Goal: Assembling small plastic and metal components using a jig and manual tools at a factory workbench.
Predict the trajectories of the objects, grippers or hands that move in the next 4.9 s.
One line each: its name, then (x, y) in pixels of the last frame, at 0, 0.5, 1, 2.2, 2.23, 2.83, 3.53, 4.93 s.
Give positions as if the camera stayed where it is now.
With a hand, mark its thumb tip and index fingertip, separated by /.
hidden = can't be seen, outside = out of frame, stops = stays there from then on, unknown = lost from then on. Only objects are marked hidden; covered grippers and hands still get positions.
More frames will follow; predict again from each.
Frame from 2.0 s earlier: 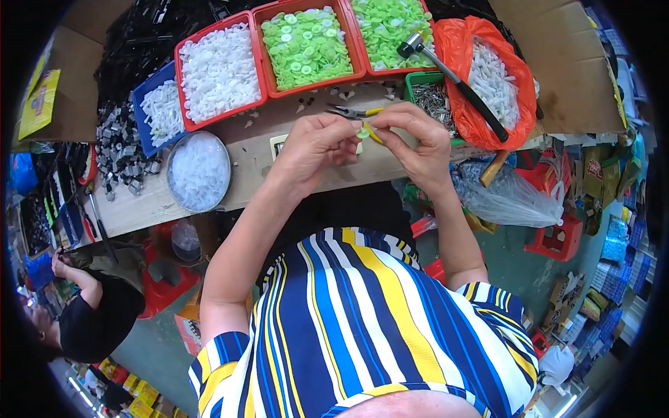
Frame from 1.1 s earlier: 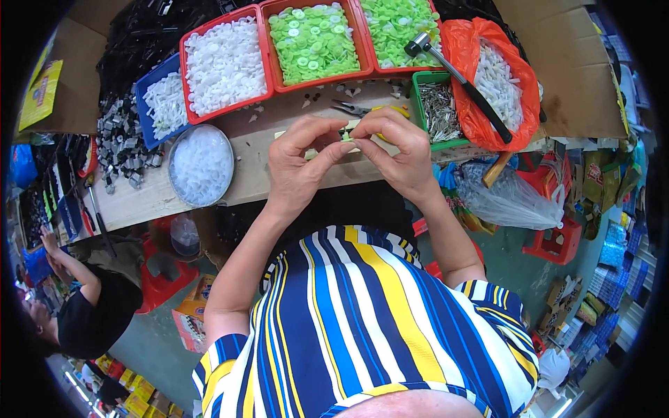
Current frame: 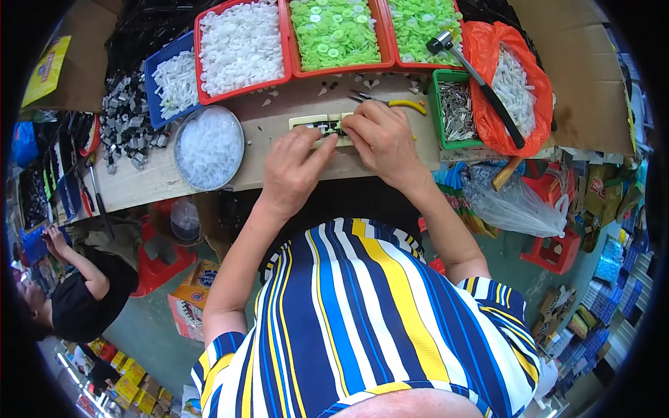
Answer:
thin white plastic stick: hidden hidden hidden hidden hidden (166, 98) (189, 149) (316, 136)
white plastic tube: hidden hidden hidden hidden hidden (473, 94) (420, 105) (332, 141)
left hand: (327, 155)/(332, 136) (324, 157)/(335, 134) (324, 155)/(330, 135) (176, 86)/(172, 83) (176, 84)/(171, 80) (166, 100)/(166, 92) (192, 155)/(187, 146) (312, 143)/(311, 134)
right hand: (349, 133)/(348, 126) (346, 133)/(345, 127) (361, 140)/(357, 126) (521, 71)/(518, 66) (522, 71)/(519, 66) (482, 85)/(477, 80) (423, 110)/(424, 101) (345, 153)/(343, 126)

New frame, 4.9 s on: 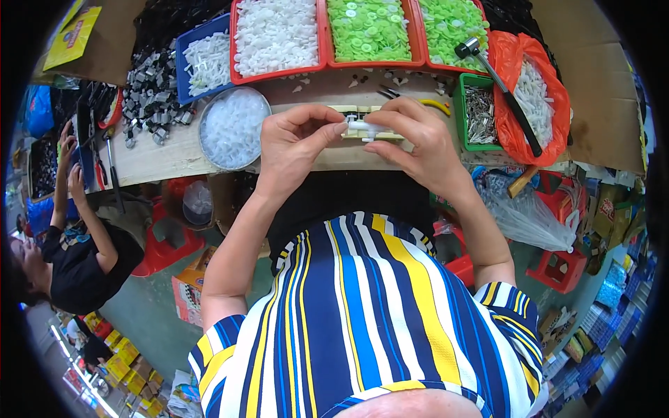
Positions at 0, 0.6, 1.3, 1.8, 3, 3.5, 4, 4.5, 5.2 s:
hammer with black grip: (506, 92) (506, 92) (506, 92) (506, 92) (506, 92) (506, 92) (506, 92) (506, 92) (492, 125)
thin white plastic stick: (346, 124) (362, 124) hidden hidden hidden hidden hidden hidden hidden
white plastic tube: (366, 126) (385, 125) (387, 118) (389, 119) (389, 118) (389, 118) hidden hidden hidden
black plastic casing cover: hidden hidden hidden hidden outside (369, 100) (358, 119) (371, 120) (365, 116)
left hand: (341, 131)/(341, 122) (359, 134)/(356, 117) (370, 124)/(371, 114) (370, 127)/(371, 119) (354, 99)/(349, 73) (345, 94)/(346, 83) (316, 105)/(308, 90) (360, 134)/(366, 116) (356, 129)/(362, 115)
right hand: (373, 143)/(374, 117) (396, 141)/(396, 120) (393, 133)/(394, 116) (399, 135)/(396, 117) (445, 11)/(435, 2) (393, 116)/(393, 89) (376, 130)/(376, 110) (386, 124)/(387, 103) (477, 121)/(478, 94)

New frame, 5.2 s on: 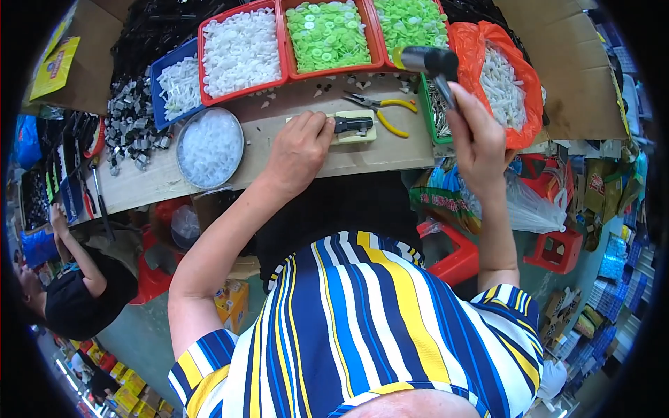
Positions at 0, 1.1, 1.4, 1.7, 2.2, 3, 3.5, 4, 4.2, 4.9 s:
hammer with black grip: (460, 115) (368, 131) (389, 135) (396, 148) (431, 139) (470, 84) stops
yellow-handled pliers: (372, 104) (372, 104) (372, 104) (372, 104) (372, 104) (372, 104) (379, 104) (365, 146) (369, 154) (361, 164)
black plastic casing cover: (341, 124) (341, 124) (341, 124) (341, 124) (341, 124) (343, 115) (310, 141) (326, 149) (327, 156) (315, 169)
black plastic casing base: hidden hidden hidden hidden hidden (350, 124) (307, 148) (322, 156) (323, 162) (308, 178)
left hand: (328, 137)/(332, 122) (342, 157)/(343, 133) (321, 146)/(324, 130) (322, 142)/(324, 128) (335, 136)/(335, 125) (332, 131)/(335, 105) (322, 149)/(313, 123) (339, 152)/(335, 138) (340, 159)/(333, 158) (318, 180)/(338, 185)
right hand: (444, 113)/(442, 86) (362, 129)/(347, 103) (379, 128)/(371, 103) (386, 146)/(378, 124) (422, 134)/(423, 114) (413, 118)/(417, 103) (394, 120)/(397, 113) (390, 160)/(381, 149) (387, 167)/(387, 163) (388, 182)/(378, 171)

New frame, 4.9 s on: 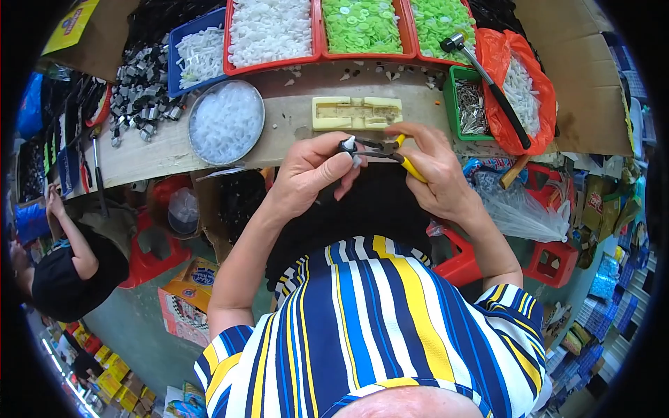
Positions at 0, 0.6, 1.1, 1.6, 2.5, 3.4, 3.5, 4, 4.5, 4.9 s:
yellow-handled pliers: (387, 149) (374, 164) (401, 94) (398, 91) stops
black plastic casing cover: (343, 148) (330, 171) hidden hidden hidden hidden hidden hidden hidden hidden
black plastic casing base: (345, 152) (330, 173) hidden hidden hidden hidden hidden hidden hidden hidden
black plastic casing base: hidden hidden hidden hidden (370, 94) (357, 108) (358, 109) (351, 110) (351, 108) (362, 110)
small black and silver clip: hidden hidden hidden hidden hidden (174, 125) (173, 125) (336, 108) stops
left hand: (348, 158)/(365, 168) (339, 184)/(329, 175) (238, 79)/(236, 70) (190, 4)/outside (239, 116)/(241, 106) (181, 128)/(173, 117) (182, 130)/(172, 116) (324, 116)/(327, 103) (331, 122)/(331, 110) (333, 120)/(329, 109)
right hand: (410, 172)/(402, 159) (403, 173)/(398, 161) (414, 121)/(415, 100) (408, 124)/(411, 100) (383, 113)/(384, 100) (372, 119)/(367, 113) (369, 118)/(365, 110) (360, 121)/(362, 111) (360, 121)/(361, 112) (463, 118)/(465, 111)

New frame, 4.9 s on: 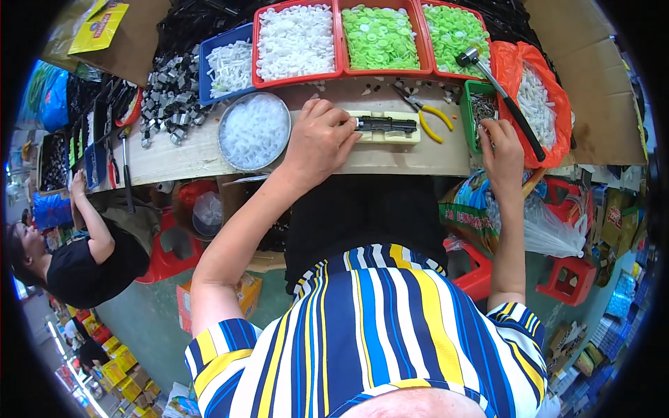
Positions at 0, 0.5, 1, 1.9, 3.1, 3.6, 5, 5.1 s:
small white plastic piece: hidden hidden hidden (354, 90) (402, 126) (401, 134) (363, 124) (365, 124)
left hand: (354, 133)/(352, 123) (301, 56)/(307, 51) (295, 53)/(295, 50) (348, 88)/(348, 87) (395, 123)/(397, 123) (396, 131)/(395, 125) (365, 147)/(366, 129) (364, 146)/(365, 129)
right hand: (479, 131)/(481, 125) (483, 131)/(487, 128) (478, 126)/(481, 126) (477, 110)/(479, 109) (414, 140)/(417, 132) (404, 136)/(407, 130) (373, 123)/(376, 117) (373, 123)/(375, 117)

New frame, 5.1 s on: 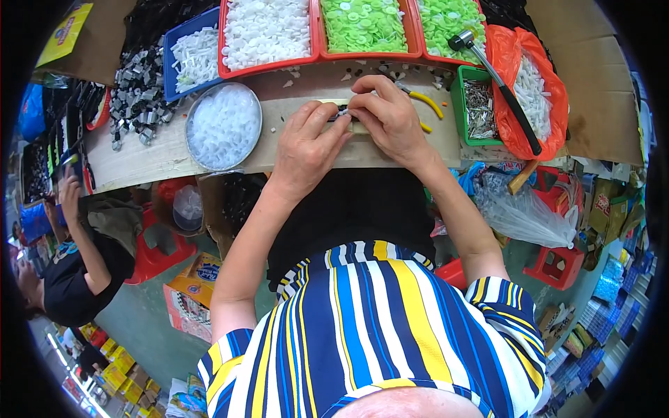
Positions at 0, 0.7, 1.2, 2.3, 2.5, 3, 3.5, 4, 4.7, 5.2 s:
left hand: (344, 136)/(345, 118) (343, 134)/(347, 118) (341, 133)/(348, 116) (341, 134)/(346, 115) (341, 134)/(346, 117) (357, 52)/(355, 45) (359, 24)/(357, 21) (389, 70)/(386, 68) (391, 75)/(389, 68) (387, 80)/(386, 78)
right hand: (354, 112)/(357, 105) (355, 111)/(359, 105) (356, 110)/(359, 105) (357, 110)/(359, 104) (404, 102)/(408, 96) (472, 115)/(475, 110) (474, 115)/(475, 111) (414, 81)/(414, 73) (412, 84)/(411, 76) (404, 83)/(404, 77)

